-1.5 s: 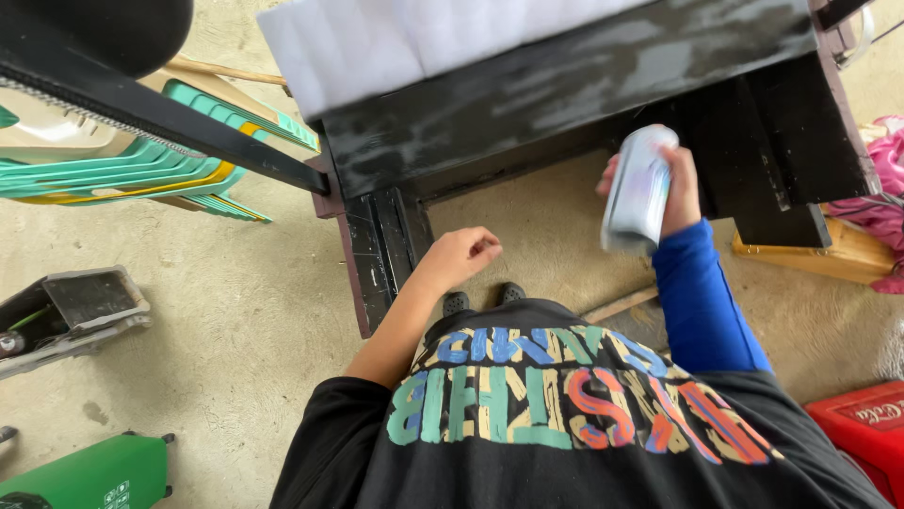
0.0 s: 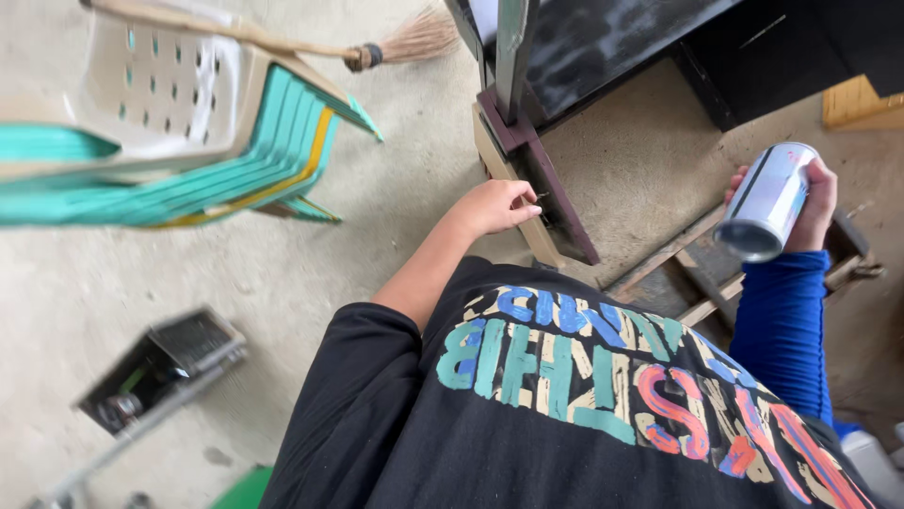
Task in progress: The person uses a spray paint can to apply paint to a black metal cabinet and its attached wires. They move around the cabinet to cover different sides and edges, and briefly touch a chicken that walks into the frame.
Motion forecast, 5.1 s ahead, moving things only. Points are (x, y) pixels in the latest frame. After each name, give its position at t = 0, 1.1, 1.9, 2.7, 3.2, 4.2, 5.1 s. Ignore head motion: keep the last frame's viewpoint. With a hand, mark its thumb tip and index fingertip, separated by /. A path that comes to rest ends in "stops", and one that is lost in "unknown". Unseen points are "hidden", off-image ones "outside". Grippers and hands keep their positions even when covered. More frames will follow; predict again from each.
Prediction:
spray paint can: (768, 201) (505, 323) (481, 176) (458, 174) (442, 151) (465, 189) (523, 242)
left hand: (537, 212)/(529, 203) (393, 299)/(405, 284) (361, 200)/(374, 191) (363, 200)/(374, 191) (359, 203)/(372, 196) (364, 209)/(376, 201) (369, 208)/(381, 199)
right hand: (814, 166)/(775, 150) (509, 305)/(562, 320) (488, 152)/(528, 137) (465, 152)/(506, 137) (444, 132)/(485, 115) (475, 169)/(516, 165) (540, 227)/(582, 238)

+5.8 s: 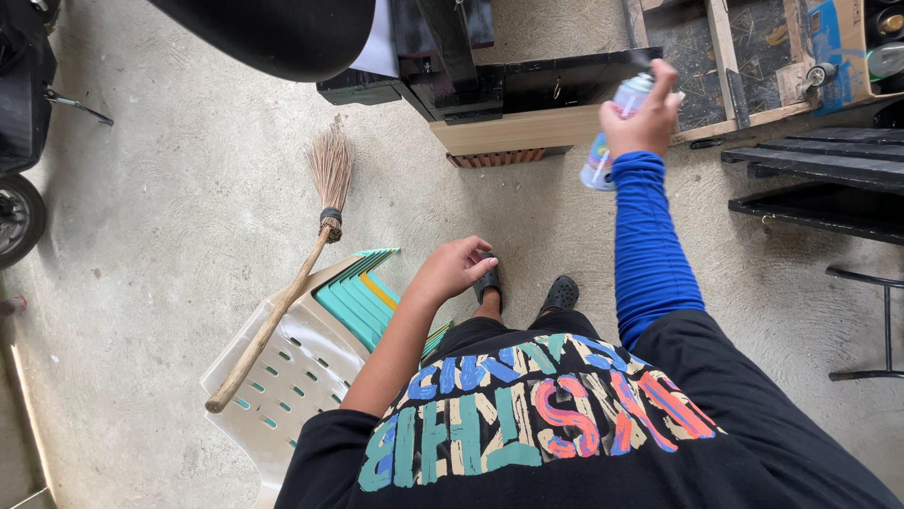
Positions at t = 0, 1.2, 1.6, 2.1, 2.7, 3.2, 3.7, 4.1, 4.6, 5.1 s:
spray paint can: (617, 130) (474, 158) (450, 158) (461, 154) (439, 168) (440, 131) (423, 131) (435, 141) (680, 140) outside
left hand: (494, 263)/(487, 252) (459, 252)/(453, 239) (454, 252)/(450, 239) (451, 253)/(447, 240) (469, 225)/(433, 188) (472, 171)/(446, 139) (468, 170)/(435, 143) (474, 178)/(449, 161) (680, 203)/(652, 150) (735, 182)/(721, 173)
right hand: (612, 101)/(656, 55) (457, 145)/(470, 95) (433, 143)/(448, 91) (447, 135)/(466, 87) (424, 177)/(435, 119) (424, 157)/(436, 84) (412, 157)/(415, 87) (423, 169)/(431, 102) (656, 154)/(720, 80) outside

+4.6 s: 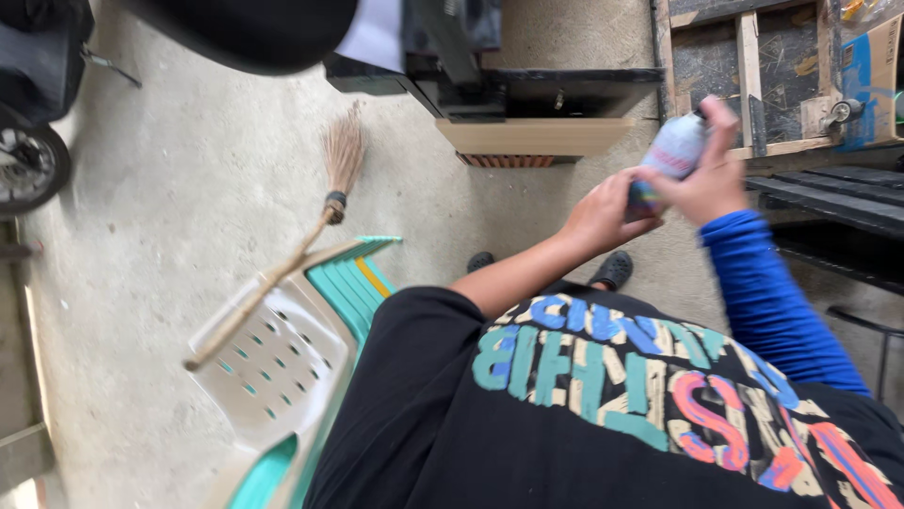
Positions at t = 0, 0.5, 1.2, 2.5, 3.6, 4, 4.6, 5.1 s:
spray paint can: (668, 161) outside outside outside outside outside outside outside
left hand: (662, 223)/(641, 169) (722, 209)/(711, 199) outside unknown
right hand: (645, 173)/(712, 107) outside outside outside outside outside outside outside

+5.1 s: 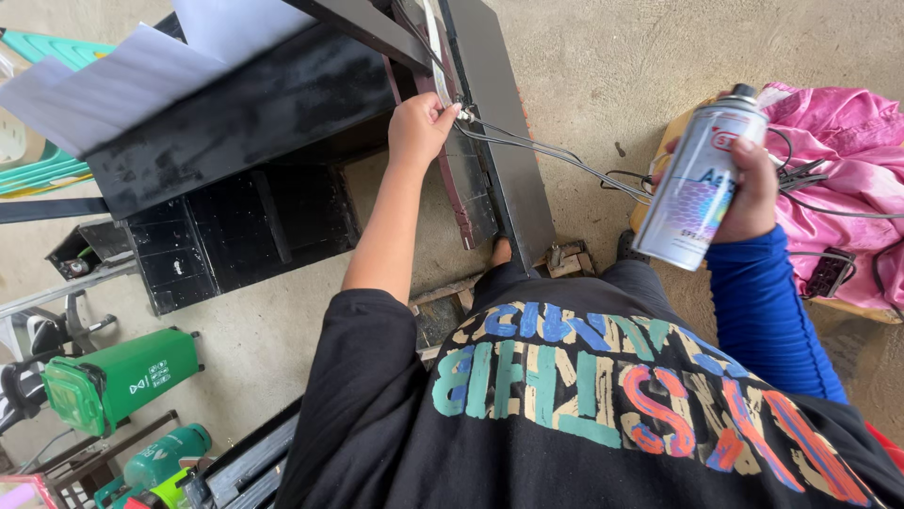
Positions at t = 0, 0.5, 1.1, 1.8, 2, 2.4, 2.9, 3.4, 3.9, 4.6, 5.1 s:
spray paint can: (702, 181) (660, 184) (646, 176) (495, 172) (444, 203) (448, 241) (494, 215) stops
left hand: (464, 101)/(444, 110) (453, 108)/(436, 108) (469, 112)/(445, 113) (536, 222)/(511, 177) (485, 233)/(461, 202) (478, 275)/(462, 230) (518, 244)/(499, 198) stops
right hand: (740, 149)/(713, 118) (684, 149)/(678, 110) (671, 137)/(658, 94) (480, 189)/(494, 116) (470, 141)/(479, 84) (445, 115)/(453, 51) (444, 119)/(446, 50) (449, 119)/(440, 59) (443, 115)/(444, 66) (458, 138)/(467, 130) (441, 122)/(449, 97)

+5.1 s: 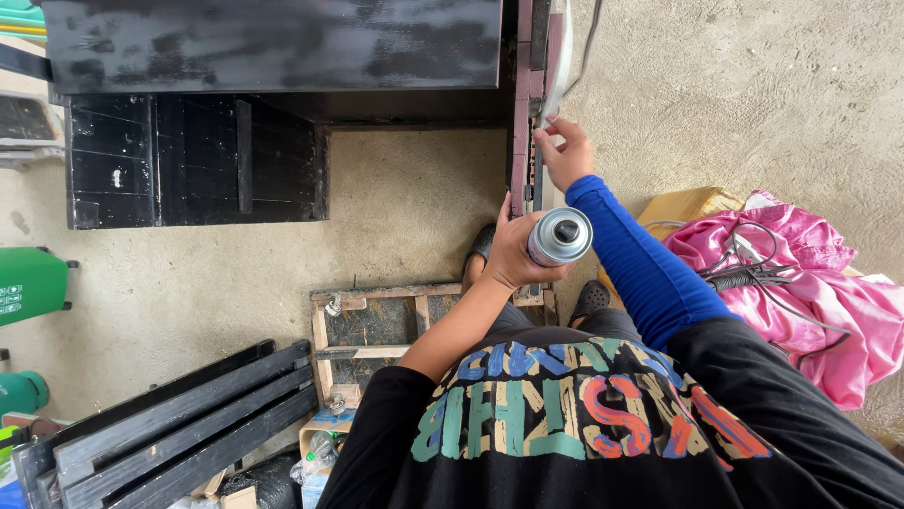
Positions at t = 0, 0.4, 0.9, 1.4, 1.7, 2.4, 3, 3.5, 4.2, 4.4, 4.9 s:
spray paint can: (558, 238) (556, 238) (556, 236) (557, 237) (558, 238) (513, 168) (510, 144) (514, 139) (512, 139) (520, 133) (531, 117)
bundle of white and gray cables: (545, 117) (550, 132) (613, 102) (550, 107) (560, 117) (546, 137) (535, 126) stops
left hand: (576, 264)/(565, 219) (575, 263)/(563, 218) (577, 265)/(565, 214) (580, 264)/(568, 217) (578, 263)/(567, 217) (551, 207)/(536, 155) (550, 176)/(532, 123) (554, 174)/(535, 124) (549, 174)/(533, 125) (555, 168)/(543, 114) (564, 154)/(551, 85)
right hand: (525, 120)/(538, 98) (530, 143)/(541, 129) (591, 94)/(602, 81) (531, 103)/(542, 106) (548, 123)/(563, 88) (537, 116)/(542, 117) (545, 111)/(556, 126) (545, 114)/(552, 119) (544, 112)/(548, 120) (544, 114)/(548, 124) (534, 127)/(541, 130)

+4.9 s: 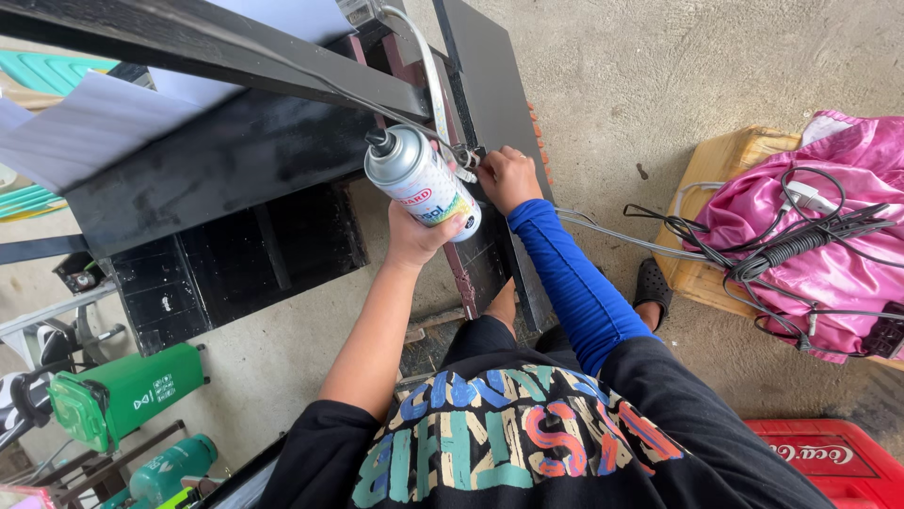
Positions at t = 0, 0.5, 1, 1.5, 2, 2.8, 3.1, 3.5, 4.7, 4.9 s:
spray paint can: (422, 184) (418, 183) (420, 183) (449, 235) (470, 228) (457, 230) (458, 228) (459, 228) (409, 285) (420, 288)
bundle of white and gray cables: (466, 168) (462, 162) (461, 162) (461, 166) (465, 165) (466, 164) (464, 164) (463, 165) (544, 131) (583, 79)
left hand: (469, 212)/(438, 139) (464, 209)/(433, 139) (467, 211)/(432, 137) (507, 247)/(483, 197) (520, 248)/(498, 214) (508, 249)/(483, 205) (506, 249)/(483, 208) (505, 251)/(486, 214) (458, 302)/(423, 250) (469, 307)/(433, 255)
right hand: (472, 160)/(480, 161) (473, 154)/(483, 158) (467, 158)/(470, 165) (460, 150)/(466, 160) (458, 161)/(471, 168) (480, 156)/(489, 156) (478, 155)/(488, 158) (476, 156)/(486, 161) (538, 156)/(550, 156) (563, 85)/(588, 84)

